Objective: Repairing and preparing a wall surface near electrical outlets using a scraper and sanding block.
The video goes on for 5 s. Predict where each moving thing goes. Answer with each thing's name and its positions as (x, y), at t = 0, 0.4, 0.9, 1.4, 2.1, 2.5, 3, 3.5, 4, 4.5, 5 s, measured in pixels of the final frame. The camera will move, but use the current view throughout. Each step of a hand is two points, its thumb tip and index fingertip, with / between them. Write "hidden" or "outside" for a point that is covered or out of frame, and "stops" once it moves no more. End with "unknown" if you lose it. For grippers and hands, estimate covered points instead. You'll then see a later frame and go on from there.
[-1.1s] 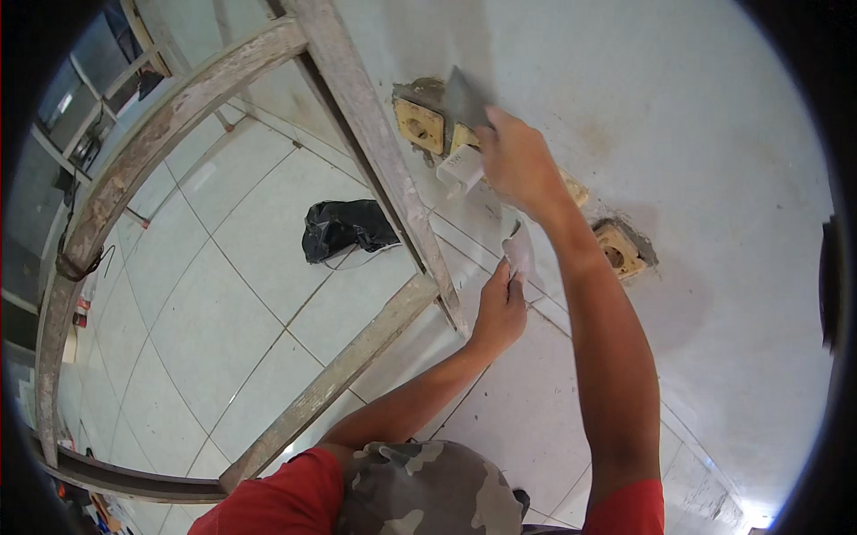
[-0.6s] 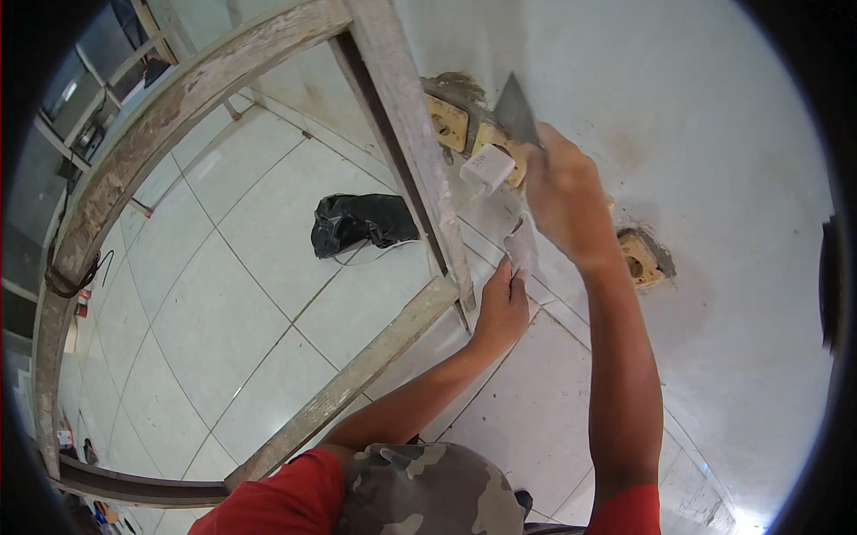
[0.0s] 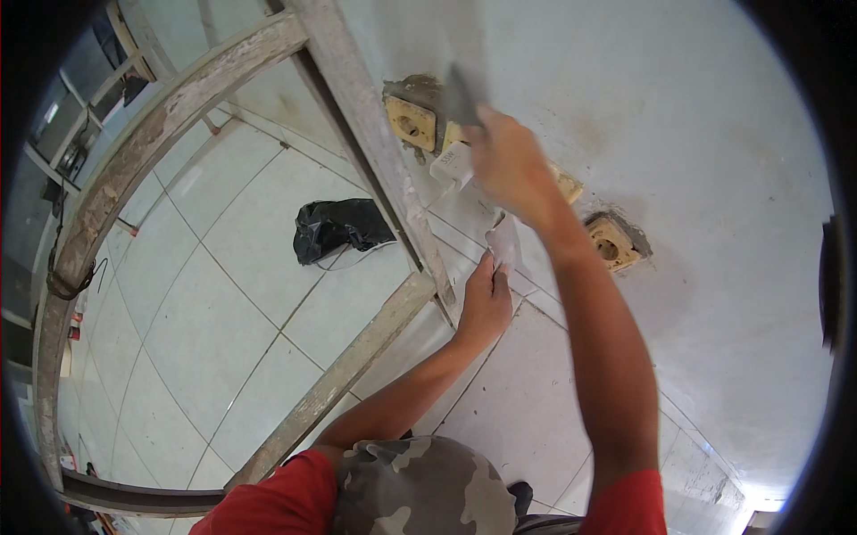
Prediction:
metal scraper: (465, 104) (671, 242) (709, 244) (707, 269) (637, 252) (609, 259) (591, 298) (590, 298) (594, 281) (568, 169) (532, 121)
piece of sandpaper: (502, 241) (508, 248) (483, 294) (408, 325) (280, 361) (257, 287) (403, 227) (387, 234) (315, 211) (281, 31) (440, 84)
worn gray metal scaffold frame: (362, 134) (362, 134) (348, 116) (174, 209) (79, 315) (102, 338) stops
black plastic bag: (337, 227) (337, 227) (337, 227) (337, 227) (337, 227) (337, 227) (337, 227) (308, 224) (257, 239) (261, 237) (265, 236)
left hand: (502, 267)/(505, 260) (501, 276)/(505, 271) (468, 310)/(465, 307) (381, 349)/(379, 342) (266, 381)/(266, 380) (251, 300)/(259, 303) (387, 226)/(388, 219) (371, 242)/(371, 233) (306, 219)/(301, 223) (291, 37)/(305, 51) (435, 118)/(412, 90)
right hand: (479, 127)/(486, 109) (672, 282)/(668, 239) (706, 299)/(713, 247) (707, 316)/(711, 272) (655, 298)/(654, 253) (599, 305)/(608, 259) (585, 331)/(591, 304) (591, 334)/(595, 307) (600, 314)/(600, 289) (588, 222)/(583, 170) (550, 161)/(531, 130)

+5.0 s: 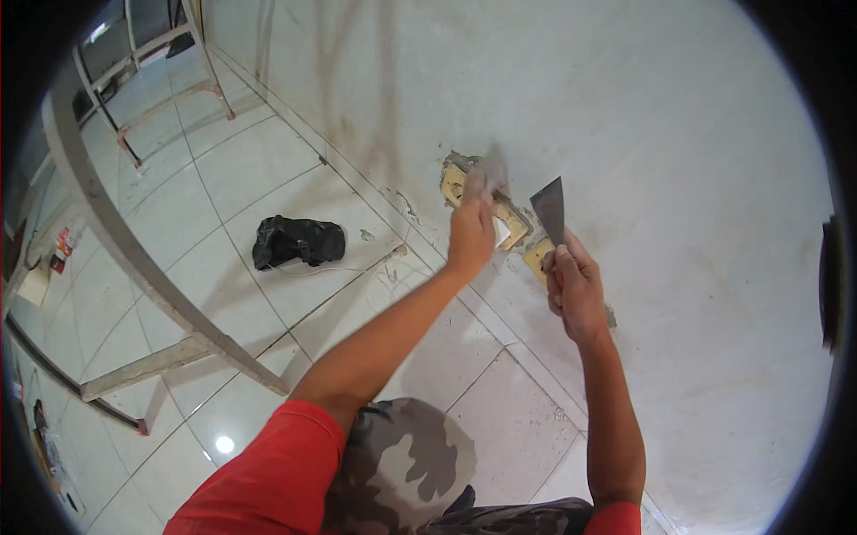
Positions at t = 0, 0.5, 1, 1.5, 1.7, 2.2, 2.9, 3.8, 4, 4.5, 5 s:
metal scraper: (553, 219) (512, 197) (556, 221) (581, 287) (572, 276) (609, 315) (557, 337) (522, 373) (514, 368) (513, 377) (489, 379)
piece of sandpaper: (493, 170) (413, 165) (438, 182) (431, 178) (434, 169) (433, 181) (432, 194) (427, 199) (426, 198) (441, 184) (427, 208)
left hand: (482, 195)/(471, 167) (422, 187)/(425, 180) (450, 210)/(445, 175) (478, 199)/(443, 166) (476, 199)/(441, 161) (473, 213)/(438, 177) (484, 210)/(446, 177) (484, 213)/(446, 180) (484, 212)/(447, 178) (485, 207)/(449, 177) (425, 219)/(419, 189)
right hand: (558, 250)/(550, 224) (522, 229)/(514, 213) (561, 249)/(554, 228) (591, 322)/(588, 296) (581, 316)/(579, 289) (612, 348)/(609, 322) (566, 366)/(562, 345) (540, 394)/(532, 378) (534, 390)/(526, 374) (533, 401)/(523, 380) (506, 398)/(495, 377)

